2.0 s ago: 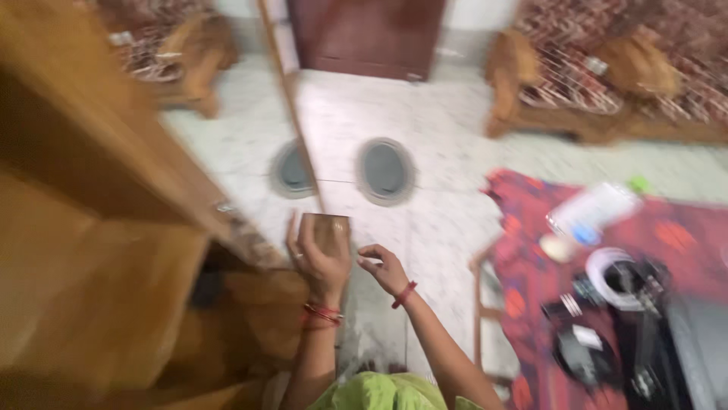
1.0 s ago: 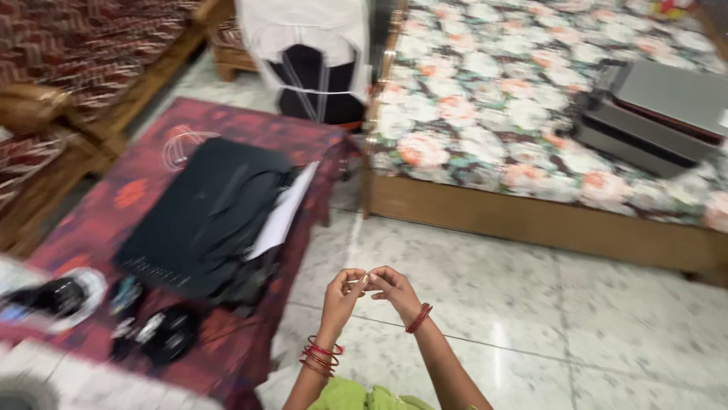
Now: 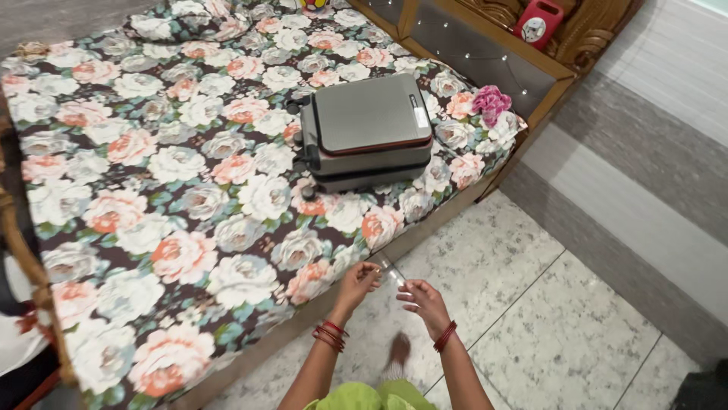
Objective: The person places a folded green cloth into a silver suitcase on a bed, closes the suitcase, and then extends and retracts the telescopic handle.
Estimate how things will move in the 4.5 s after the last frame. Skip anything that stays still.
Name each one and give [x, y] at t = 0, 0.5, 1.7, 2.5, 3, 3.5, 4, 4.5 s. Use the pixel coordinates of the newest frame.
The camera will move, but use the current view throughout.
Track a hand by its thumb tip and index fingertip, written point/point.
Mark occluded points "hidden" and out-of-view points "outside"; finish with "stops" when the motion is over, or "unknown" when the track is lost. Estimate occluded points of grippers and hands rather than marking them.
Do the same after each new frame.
left hand: [376, 269]/[377, 266] [365, 174]/[364, 175] [319, 157]/[318, 155] [333, 162]/[330, 165] [338, 161]/[333, 165] [349, 161]/[348, 163] [405, 148]/[405, 149] [395, 150]/[396, 154]
right hand: [411, 285]/[406, 285] [401, 185]/[401, 187] [377, 140]/[348, 116] [422, 141]/[401, 120] [425, 145]/[406, 120] stops

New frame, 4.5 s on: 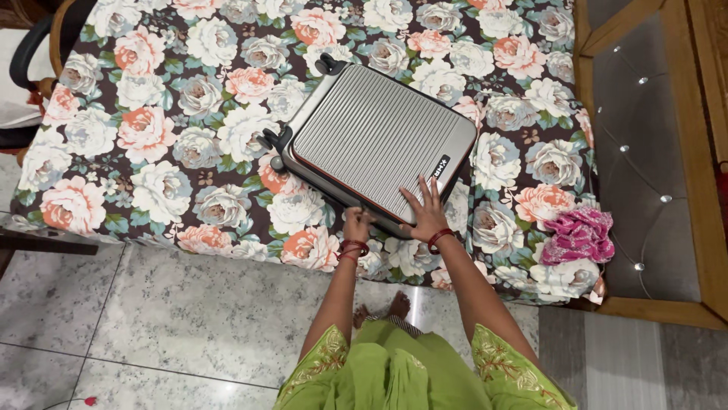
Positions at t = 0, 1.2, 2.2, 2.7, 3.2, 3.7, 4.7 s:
silver hard-shell suitcase: [379, 148] [379, 148] [381, 145] [391, 132] [398, 122] [396, 124] [393, 110]
left hand: [367, 208]/[366, 211] [404, 236]/[406, 239] [432, 216]/[431, 184] [435, 204]/[435, 178] [460, 154]/[445, 122] [460, 101]/[441, 92] [435, 89]/[437, 91]
right hand: [401, 229]/[401, 190] [407, 231]/[400, 192] [433, 228]/[437, 231] [469, 160]/[472, 167] [476, 118]/[479, 116] [469, 108]/[473, 106] [460, 95]/[460, 92]

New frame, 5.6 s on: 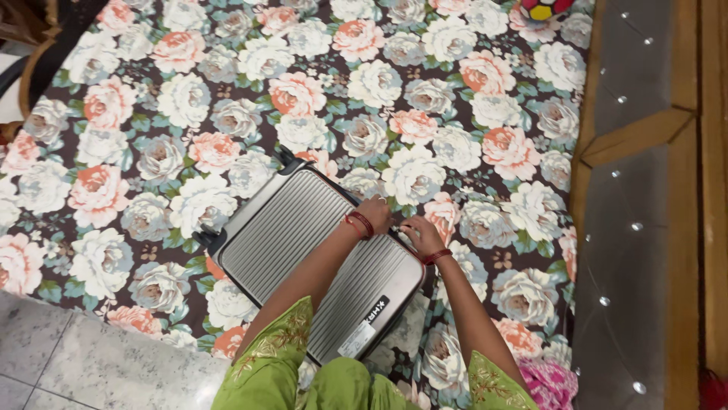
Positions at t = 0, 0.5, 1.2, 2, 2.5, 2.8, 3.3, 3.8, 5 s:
left hand: [390, 223]/[383, 218] [369, 204]/[367, 201] [373, 216]/[373, 213] [368, 213]/[370, 210] [361, 212]/[359, 209] [366, 213]/[360, 211] [344, 199]/[347, 197] [302, 173]/[290, 162] [300, 180]/[293, 164]
right hand: [401, 230]/[403, 228] [395, 220]/[394, 223] [397, 226]/[397, 221] [405, 236]/[399, 227] [406, 237]/[400, 229] [402, 232]/[399, 224] [382, 208]/[372, 200] [341, 170]/[334, 168] [349, 181]/[346, 177]

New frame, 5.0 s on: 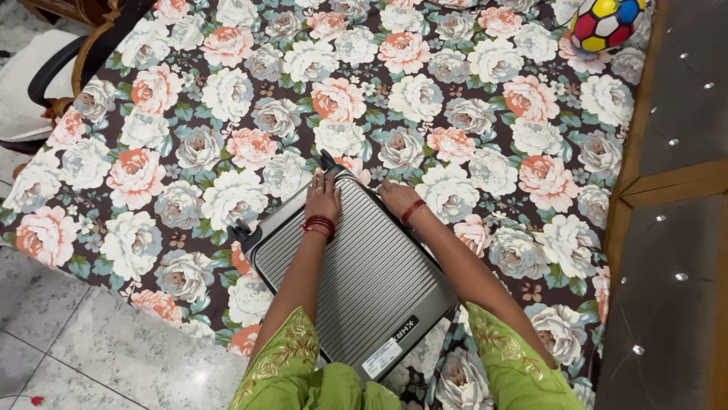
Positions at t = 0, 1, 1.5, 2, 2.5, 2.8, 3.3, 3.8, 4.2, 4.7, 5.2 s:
silver hard-shell suitcase: [350, 273] [353, 277] [353, 282] [352, 278] [346, 284] [348, 290] [344, 287] [341, 297] [349, 299] [338, 290] [325, 283]
left hand: [339, 189]/[334, 171] [371, 203]/[370, 190] [374, 207]/[368, 191] [375, 205]/[371, 189] [406, 248]/[405, 239] [443, 319]/[443, 299] [331, 323]/[305, 302] [266, 373]/[272, 365] [233, 378]/[241, 368] [361, 318]/[358, 293] [399, 223]/[390, 221]
right hand: [387, 195]/[384, 192] [390, 196]/[384, 192] [396, 200]/[390, 198] [425, 238]/[417, 234] [456, 299]/[453, 291] [464, 331]/[463, 325] [438, 356]/[440, 346] [322, 407]/[317, 404] [315, 381]/[304, 376] [425, 321]/[420, 318] [427, 266]/[417, 250]

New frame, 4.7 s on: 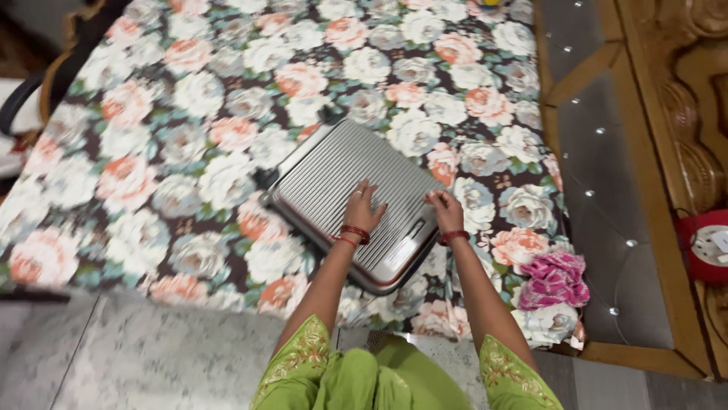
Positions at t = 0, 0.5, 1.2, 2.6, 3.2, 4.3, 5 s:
silver hard-shell suitcase: [355, 205] [341, 212] [339, 207] [336, 207] [346, 205] [350, 217] [348, 212]
left hand: [383, 206]/[375, 187] [385, 140]/[377, 144] [382, 150]/[371, 152] [445, 208]/[435, 195] [361, 295]/[406, 249] [340, 291]/[370, 259] [278, 155]/[284, 150]
right hand: [431, 192]/[426, 196] [417, 173]/[405, 165] [392, 173]/[378, 165] [445, 251]/[441, 242] [399, 311]/[401, 305] [281, 269]/[287, 275] [286, 149]/[300, 142]

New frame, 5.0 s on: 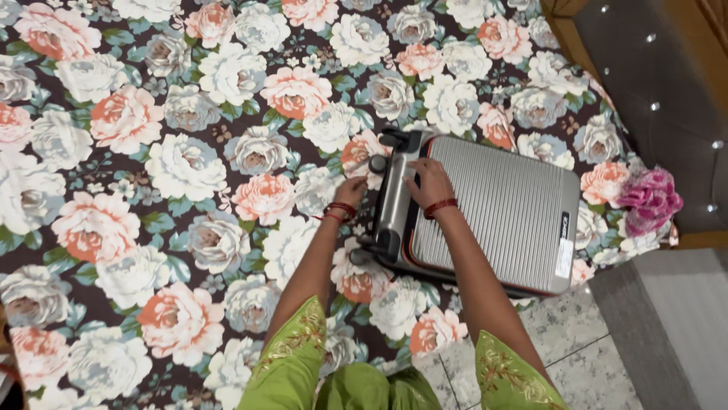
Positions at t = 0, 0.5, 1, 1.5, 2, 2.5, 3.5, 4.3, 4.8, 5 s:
silver hard-shell suitcase: [480, 214] [477, 212] [479, 222] [476, 215] [472, 214] [476, 215] [473, 221] [474, 231] [500, 243] [489, 242]
left hand: [369, 182]/[368, 174] [386, 158]/[387, 149] [404, 153]/[409, 152] [401, 146]/[406, 148] [366, 148]/[372, 147] [359, 212]/[362, 208] [380, 289]/[378, 286] [468, 312]/[460, 313] [502, 292]/[482, 259] [493, 311]/[473, 264]
right hand: [405, 180]/[412, 165] [416, 137]/[429, 130] [398, 137]/[406, 136] [401, 141]/[411, 134] [407, 140]/[420, 137] [409, 161]/[421, 140] [532, 271]/[560, 269] [538, 288]/[552, 275] [526, 304]/[566, 283] [513, 308]/[548, 280]

